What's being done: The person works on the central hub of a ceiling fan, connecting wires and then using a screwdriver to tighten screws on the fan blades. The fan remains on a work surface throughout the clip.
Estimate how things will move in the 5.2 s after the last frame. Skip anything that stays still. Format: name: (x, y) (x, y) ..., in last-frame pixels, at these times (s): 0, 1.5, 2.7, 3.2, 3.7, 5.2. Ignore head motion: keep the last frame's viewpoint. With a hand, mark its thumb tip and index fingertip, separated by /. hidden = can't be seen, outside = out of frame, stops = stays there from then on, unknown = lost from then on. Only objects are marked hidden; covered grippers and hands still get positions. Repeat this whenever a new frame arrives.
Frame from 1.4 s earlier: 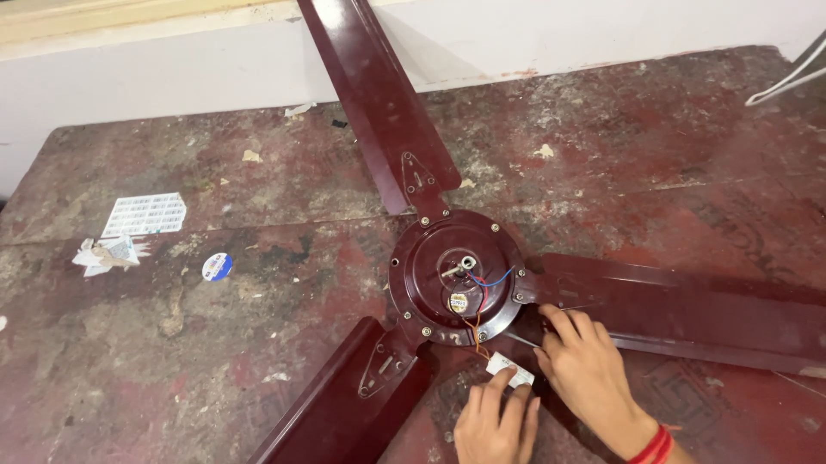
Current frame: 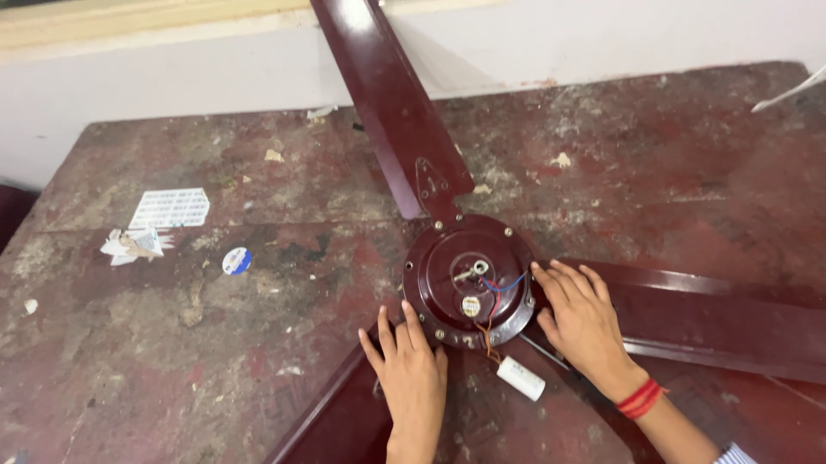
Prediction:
left hand: (440, 350)/(402, 303) (436, 353)/(407, 305) (452, 289)/(444, 270) (443, 273)/(434, 251) (487, 276)/(483, 256) (478, 258)/(470, 263)
right hand: (544, 309)/(538, 263) (546, 313)/(540, 266) (498, 294)/(505, 282) (506, 261)/(498, 256) (511, 248)/(509, 223) (498, 279)/(507, 258)

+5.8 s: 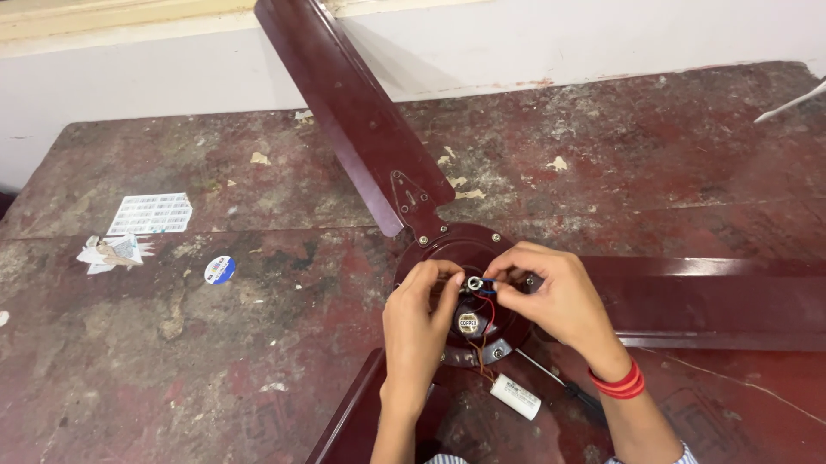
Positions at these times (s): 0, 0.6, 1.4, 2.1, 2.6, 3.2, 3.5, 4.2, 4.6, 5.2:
maroon three-blade ceiling fan: (466, 294) (466, 291) (467, 293) (469, 296) (469, 316) stops
black-handled screwdriver: (565, 384) (565, 384) (565, 384) (565, 384) (565, 384) (565, 384) (565, 384) (565, 384) (638, 312) (562, 238)
left hand: (460, 275)/(455, 272) (470, 290)/(466, 270) (417, 281)/(390, 259) (406, 290)/(391, 265) (401, 313)/(390, 286) (398, 320)/(411, 324) (399, 291)/(413, 292) (398, 290)/(413, 286) (404, 276)/(409, 258) (416, 261)/(428, 237)
right hand: (499, 288)/(492, 272) (495, 293)/(493, 281) (532, 267)/(527, 253) (511, 268)/(498, 238) (515, 280)/(497, 256) (507, 270)/(483, 245) (510, 274)/(486, 246) (600, 420)/(604, 385) (665, 305)/(657, 287) (596, 219)/(579, 215)

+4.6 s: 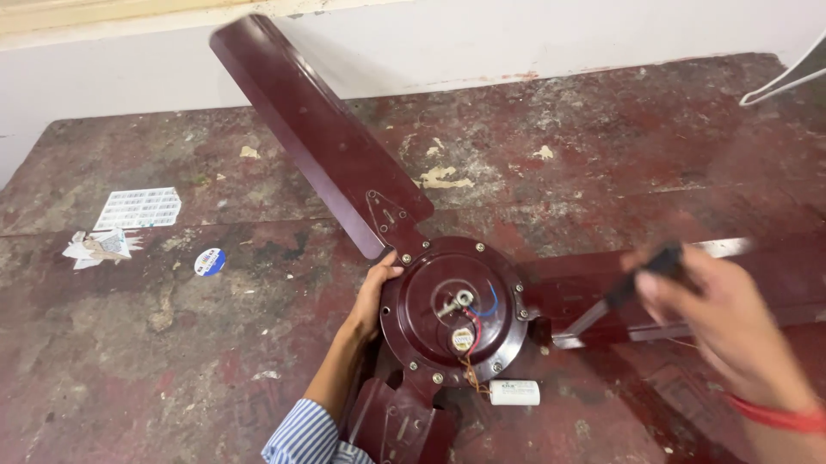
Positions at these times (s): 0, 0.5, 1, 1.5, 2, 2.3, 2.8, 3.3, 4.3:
black-handled screwdriver: (617, 296) (545, 227) (502, 203) (411, 216) (412, 215) (390, 228) (394, 215) (393, 218) (380, 220)
left hand: (393, 270)/(398, 252) (403, 255)/(415, 230) (395, 248)/(419, 235) (388, 247)/(408, 249) (389, 250)/(413, 235) (390, 251)/(410, 246) (393, 257)/(412, 243) (394, 252)/(411, 251) (393, 248)/(413, 243)
right hand: (643, 289)/(635, 273) (576, 208)/(561, 205) (530, 182)/(524, 168) (423, 199)/(410, 169) (426, 194)/(413, 165) (398, 222)/(373, 187) (402, 201)/(385, 164) (404, 208)/(386, 165) (375, 229)/(364, 193)

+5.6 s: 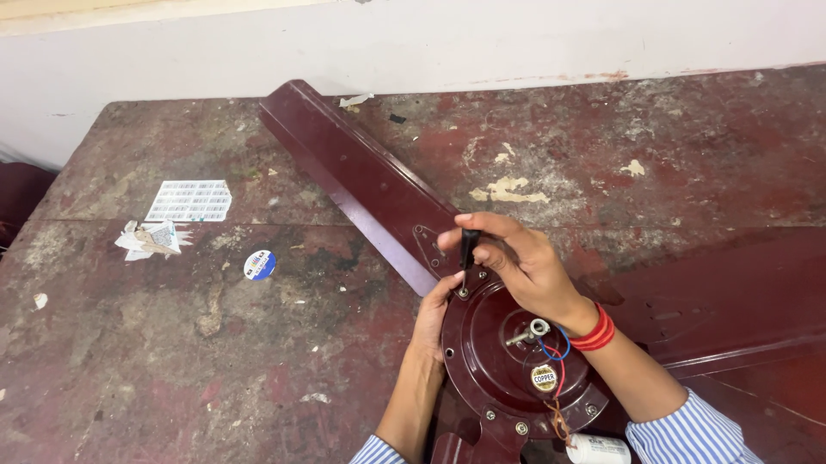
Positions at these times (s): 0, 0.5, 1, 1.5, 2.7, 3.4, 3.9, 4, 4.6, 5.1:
right hand: (476, 257)/(464, 220) (478, 263)/(458, 234) (467, 270)/(468, 231) (473, 262)/(471, 227) (477, 258)/(480, 223) (482, 255)/(470, 226) (497, 248)/(484, 218) (486, 258)/(475, 234) (477, 266)/(472, 240) (498, 254)/(483, 213)

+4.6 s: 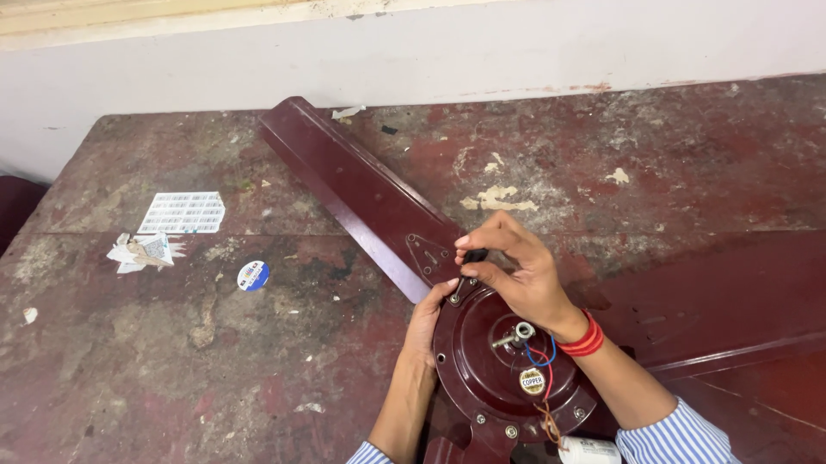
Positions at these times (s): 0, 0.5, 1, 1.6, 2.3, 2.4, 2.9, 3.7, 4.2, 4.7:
right hand: (466, 270)/(461, 244) (486, 257)/(471, 218) (469, 264)/(467, 227) (462, 277)/(452, 245) (482, 265)/(467, 234) (487, 255)/(470, 229) (489, 265)/(470, 241) (484, 258)/(488, 227) (479, 258)/(470, 221) (483, 252)/(470, 220)

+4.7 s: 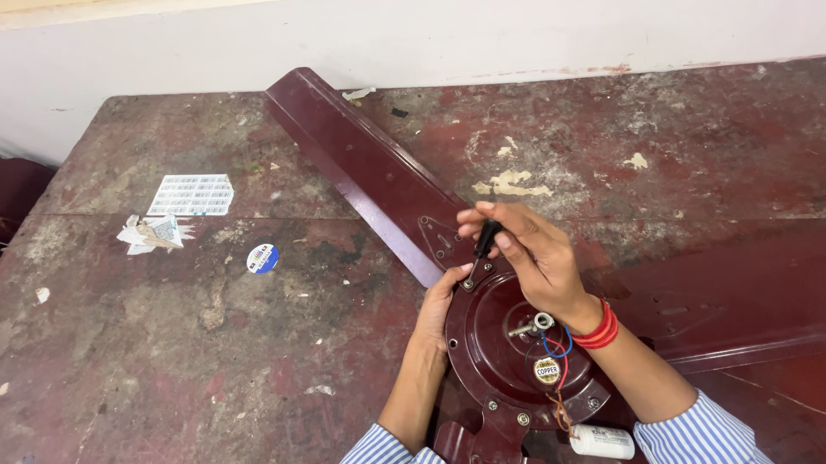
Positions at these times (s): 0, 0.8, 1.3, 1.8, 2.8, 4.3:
right hand: (497, 238)/(484, 205) (493, 243)/(502, 212) (500, 235)/(491, 207) (498, 241)/(488, 213) (493, 255)/(474, 221) (489, 244)/(484, 203)

